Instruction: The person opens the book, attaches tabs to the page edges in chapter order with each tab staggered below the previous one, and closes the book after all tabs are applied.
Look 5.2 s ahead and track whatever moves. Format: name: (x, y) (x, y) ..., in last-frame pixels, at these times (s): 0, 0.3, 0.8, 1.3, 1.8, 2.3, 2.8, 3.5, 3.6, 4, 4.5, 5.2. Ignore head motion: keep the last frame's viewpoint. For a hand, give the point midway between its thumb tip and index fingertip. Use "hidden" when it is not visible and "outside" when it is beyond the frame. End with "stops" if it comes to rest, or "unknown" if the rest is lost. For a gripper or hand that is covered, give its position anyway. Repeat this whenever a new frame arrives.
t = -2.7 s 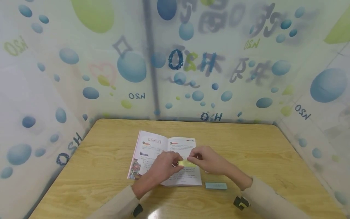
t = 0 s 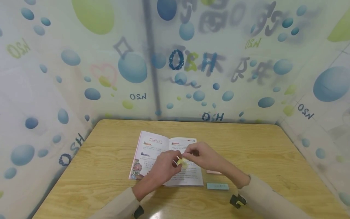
yellow sticky tab pad: (182, 164) (181, 163) (181, 162) (180, 169) (189, 183) (190, 190) (191, 190) (191, 194) stops
single yellow sticky tab: (180, 160) (180, 159) (179, 146) (201, 148) (207, 150) (207, 152) (207, 155) (206, 159) (204, 159) (199, 161) (194, 165) (195, 157)
left hand: (179, 163) (179, 162) (178, 161) (176, 168) (184, 183) (185, 192) (184, 192) (184, 178) (183, 174) (182, 163) (185, 166) (184, 156)
right hand: (180, 158) (180, 156) (185, 147) (205, 148) (210, 150) (210, 153) (210, 155) (207, 159) (206, 160) (201, 161) (197, 165) (200, 157)

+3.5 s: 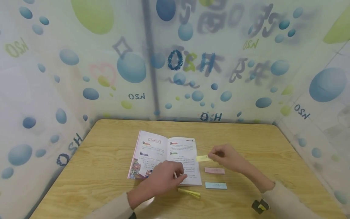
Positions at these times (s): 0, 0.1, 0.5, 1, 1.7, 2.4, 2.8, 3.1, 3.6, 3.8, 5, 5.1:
single yellow sticky tab: (205, 158) (203, 159) (198, 161) (193, 164) (194, 156) (200, 148) (202, 150) (202, 150) (203, 151) stops
left hand: (182, 178) (182, 174) (181, 163) (183, 165) (183, 156) (189, 147) (186, 149) (186, 150) (186, 152) (185, 153) (190, 152) (190, 151)
right hand: (206, 158) (205, 159) (200, 160) (196, 164) (199, 157) (203, 150) (204, 151) (205, 150) (205, 151) stops

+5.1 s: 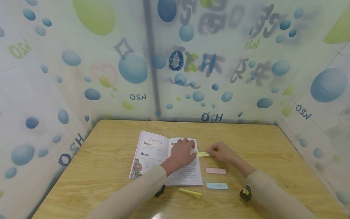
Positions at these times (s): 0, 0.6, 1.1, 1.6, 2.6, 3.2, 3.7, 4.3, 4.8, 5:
left hand: (191, 151) (194, 147) (193, 145) (194, 147) (193, 148) (192, 148) (192, 149) (192, 150) (190, 155) (185, 159)

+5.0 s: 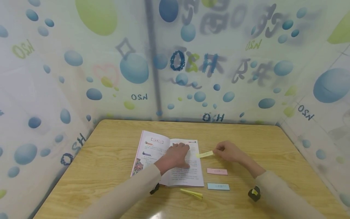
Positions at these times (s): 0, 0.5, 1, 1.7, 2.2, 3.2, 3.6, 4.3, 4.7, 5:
single yellow sticky tab: (206, 155) (205, 154) (205, 153) (205, 153) (205, 153) (205, 154) (196, 143) hidden hidden hidden
left hand: (186, 159) (172, 167) (168, 171) (163, 175) (160, 172) (158, 170) (156, 173) (171, 168) (167, 164) (167, 162)
right hand: (211, 153) (210, 151) (194, 168) (192, 182) (193, 182) (196, 178) (191, 168) (188, 166) (191, 165) (192, 166)

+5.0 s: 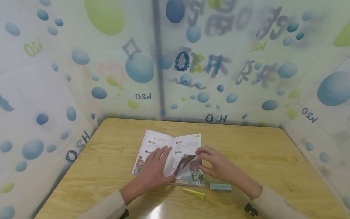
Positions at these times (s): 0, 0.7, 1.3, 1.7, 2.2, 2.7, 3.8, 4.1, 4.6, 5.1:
single yellow sticky tab: hidden (188, 131) (157, 132) (150, 137) (141, 146) stops
left hand: (170, 162) (171, 155) (152, 150) (151, 157) (160, 169) (164, 169) (181, 169) (176, 161) (186, 165) (171, 155)
right hand: (195, 166) (192, 182) (192, 182) (193, 182) (197, 176) (197, 173) (192, 162) (194, 159) (193, 159) (197, 161)

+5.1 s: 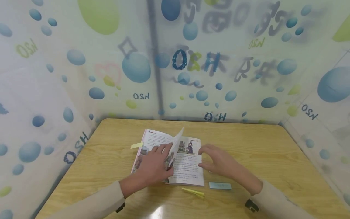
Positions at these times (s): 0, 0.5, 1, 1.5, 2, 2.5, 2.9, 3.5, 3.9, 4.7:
left hand: (170, 155) (152, 149) (159, 162) (163, 165) (169, 169) (168, 169) (179, 169) (180, 167) (174, 164) (155, 149)
right hand: (196, 161) (193, 176) (193, 178) (196, 175) (197, 171) (196, 173) (196, 169) (194, 166) (198, 161) (192, 177)

